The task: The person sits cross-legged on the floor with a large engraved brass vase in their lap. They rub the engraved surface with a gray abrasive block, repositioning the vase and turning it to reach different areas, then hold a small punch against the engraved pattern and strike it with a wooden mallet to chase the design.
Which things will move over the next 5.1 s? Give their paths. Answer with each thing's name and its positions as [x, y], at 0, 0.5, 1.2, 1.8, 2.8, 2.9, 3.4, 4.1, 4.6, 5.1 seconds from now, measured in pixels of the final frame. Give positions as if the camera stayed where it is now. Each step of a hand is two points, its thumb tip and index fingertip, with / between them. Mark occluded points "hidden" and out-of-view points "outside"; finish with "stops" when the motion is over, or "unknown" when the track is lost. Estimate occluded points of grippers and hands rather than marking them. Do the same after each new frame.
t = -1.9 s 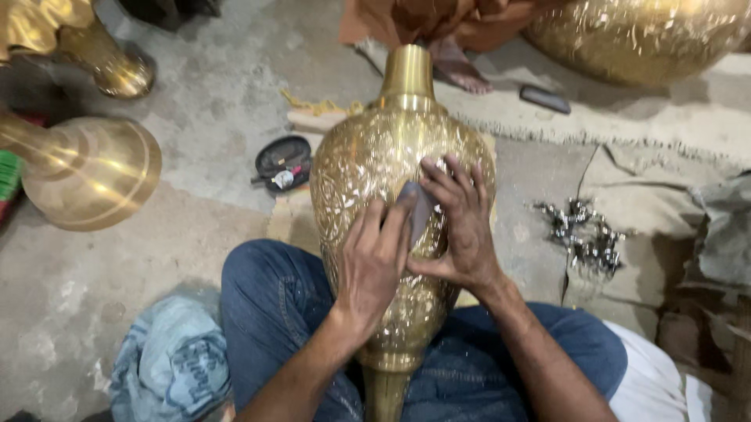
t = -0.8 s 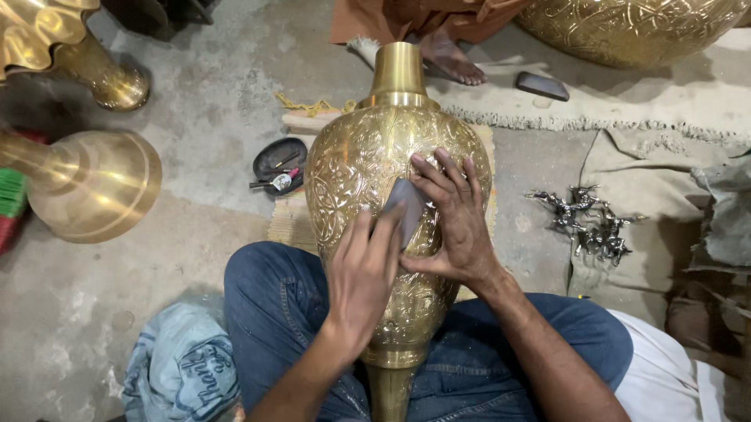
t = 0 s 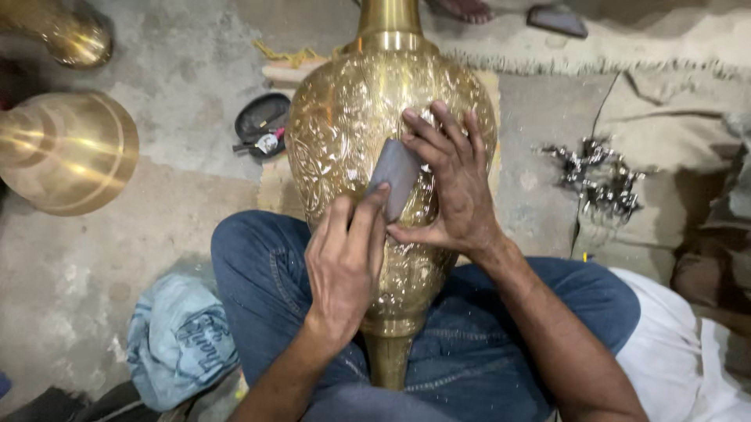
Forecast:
left hand: [385, 196]/[385, 169] [389, 198]/[385, 169] [392, 197]/[388, 165] [390, 198]/[383, 168] [390, 196]/[384, 166] [393, 191]/[384, 161] [389, 199]/[385, 172] [392, 194]/[386, 163] [371, 176]/[374, 154] [374, 185]/[374, 159]

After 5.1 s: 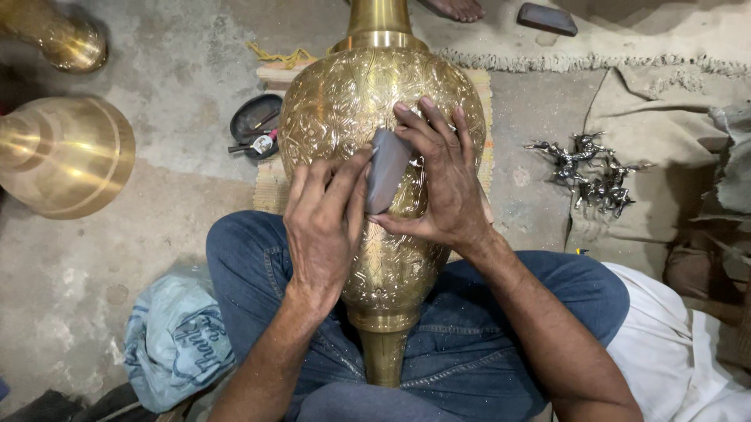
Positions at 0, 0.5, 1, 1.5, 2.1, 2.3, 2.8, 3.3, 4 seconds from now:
left hand: [364, 180]/[362, 154] [371, 181]/[370, 155] [369, 202]/[376, 167] [371, 199]/[372, 156] [379, 195]/[377, 162] [375, 204]/[375, 172] [375, 193]/[374, 155] [368, 184]/[366, 156] [365, 185]/[367, 158]

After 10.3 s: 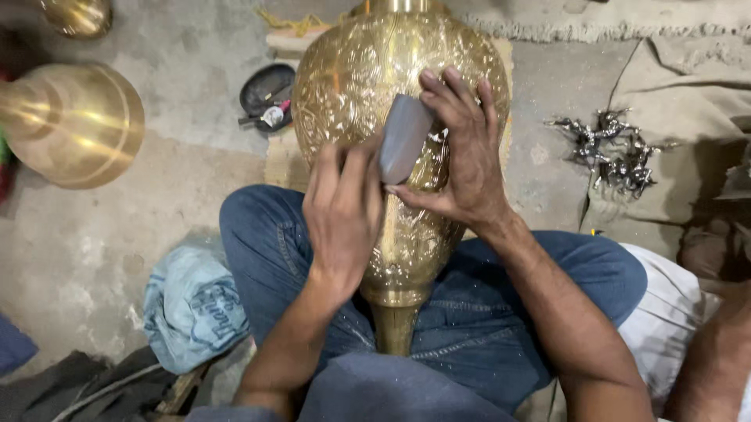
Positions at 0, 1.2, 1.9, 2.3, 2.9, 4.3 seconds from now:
left hand: [374, 156]/[375, 128] [382, 163]/[381, 132] [390, 162]/[382, 131] [396, 156]/[388, 118] [385, 159]/[384, 123] [391, 130]/[386, 111]

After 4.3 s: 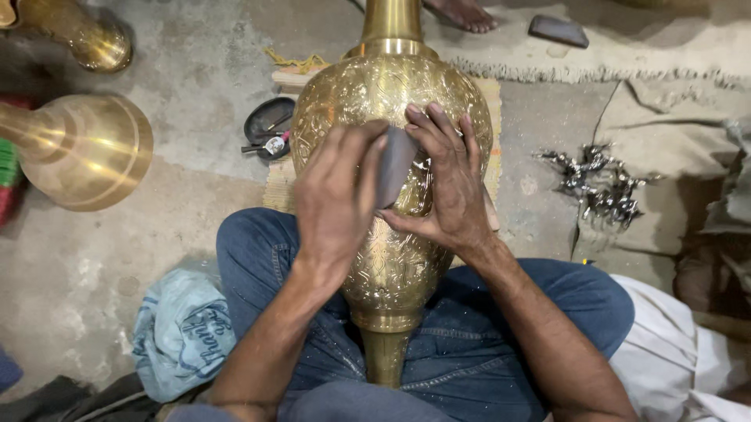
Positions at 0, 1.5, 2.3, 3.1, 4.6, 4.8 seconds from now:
left hand: [380, 158]/[375, 140] [375, 185]/[377, 152] [377, 184]/[376, 154] [379, 176]/[377, 151] [374, 184]/[372, 153] [373, 182]/[373, 152]

